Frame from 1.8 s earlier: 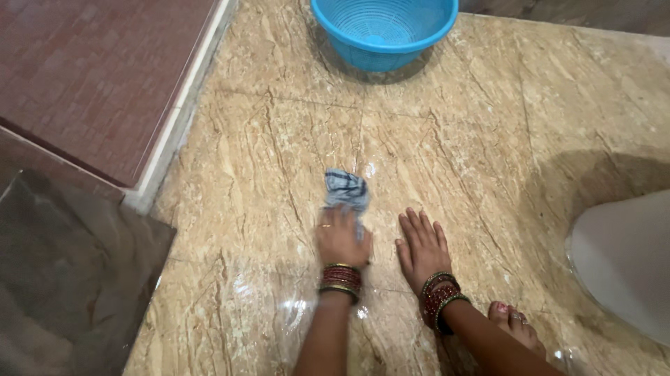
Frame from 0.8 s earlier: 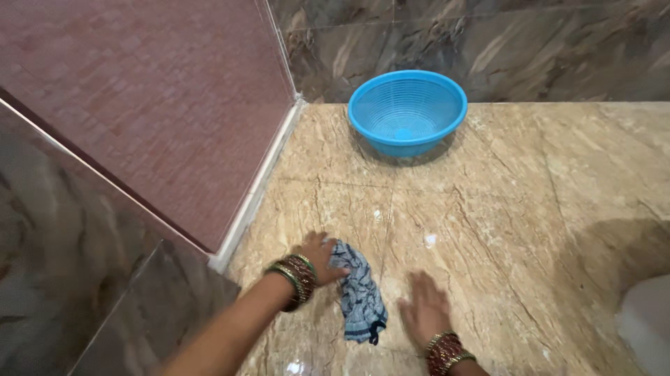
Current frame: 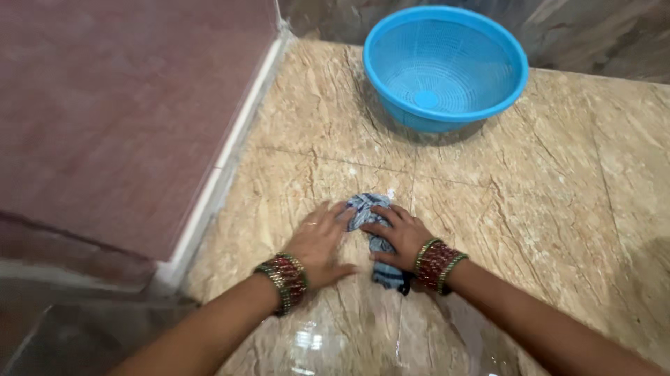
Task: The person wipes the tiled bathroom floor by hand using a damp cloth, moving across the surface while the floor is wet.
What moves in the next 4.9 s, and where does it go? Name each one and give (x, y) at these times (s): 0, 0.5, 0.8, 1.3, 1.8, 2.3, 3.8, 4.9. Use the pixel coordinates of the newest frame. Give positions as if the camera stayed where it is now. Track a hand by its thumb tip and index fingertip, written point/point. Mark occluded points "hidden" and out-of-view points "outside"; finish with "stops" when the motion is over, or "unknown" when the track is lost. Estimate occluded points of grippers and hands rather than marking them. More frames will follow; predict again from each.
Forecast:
blue-grey checked cloth: (381, 240) (381, 242) (378, 250) (381, 242) (375, 239) (368, 228) (327, 183) (293, 175)
left hand: (358, 272)/(350, 208) (393, 273)/(393, 224) (383, 275)/(386, 237) (388, 266)/(389, 228) (380, 265)/(385, 224) (386, 235)/(381, 204) (334, 251)/(306, 229) (295, 261)/(275, 239)
right hand: (375, 257)/(365, 224) (528, 313)/(514, 289) (485, 327)/(495, 306) (482, 328)/(491, 310) (485, 306)/(491, 304) (500, 263)/(508, 235) (329, 189)/(321, 185) (287, 179)/(276, 170)

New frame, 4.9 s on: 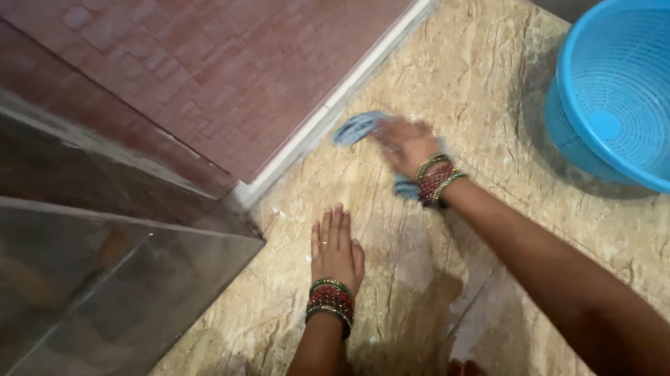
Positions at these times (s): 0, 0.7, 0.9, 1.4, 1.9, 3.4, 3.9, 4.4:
blue-grey checked cloth: (389, 148) (404, 250) (455, 177) (342, 187) (513, 199) (532, 205) (510, 263) (542, 242)
left hand: (353, 242)/(343, 211) (350, 240)/(342, 206) (352, 242)/(342, 208) (342, 242)/(323, 216) (340, 242)/(326, 214) (462, 230)/(452, 193) (451, 225)/(440, 194) (450, 227)/(442, 195)
right hand: (381, 151)/(374, 134) (394, 254)/(383, 238) (437, 175)/(429, 149) (311, 205)/(286, 184) (502, 197)/(509, 169) (501, 183)/(504, 157) (487, 269)/(478, 245) (506, 242)/(503, 220)

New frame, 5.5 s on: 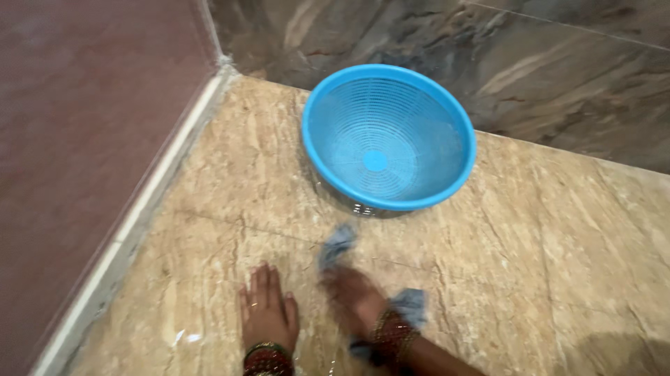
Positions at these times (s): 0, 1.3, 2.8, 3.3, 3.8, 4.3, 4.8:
blue-grey checked cloth: (366, 295) (411, 256) (342, 299) (348, 276) (369, 311) (361, 267) (352, 282)
left hand: (287, 294)/(270, 266) (287, 290)/(276, 264) (274, 292)/(271, 267) (318, 276)/(314, 260) (334, 325)/(339, 319) (331, 331)/(327, 324) (307, 304)/(288, 279)
right hand: (335, 295)/(328, 285) (400, 247)/(398, 234) (324, 294)/(316, 279) (377, 256)/(362, 255) (411, 239)/(406, 238) (412, 251)/(415, 249) (319, 311)/(315, 267)

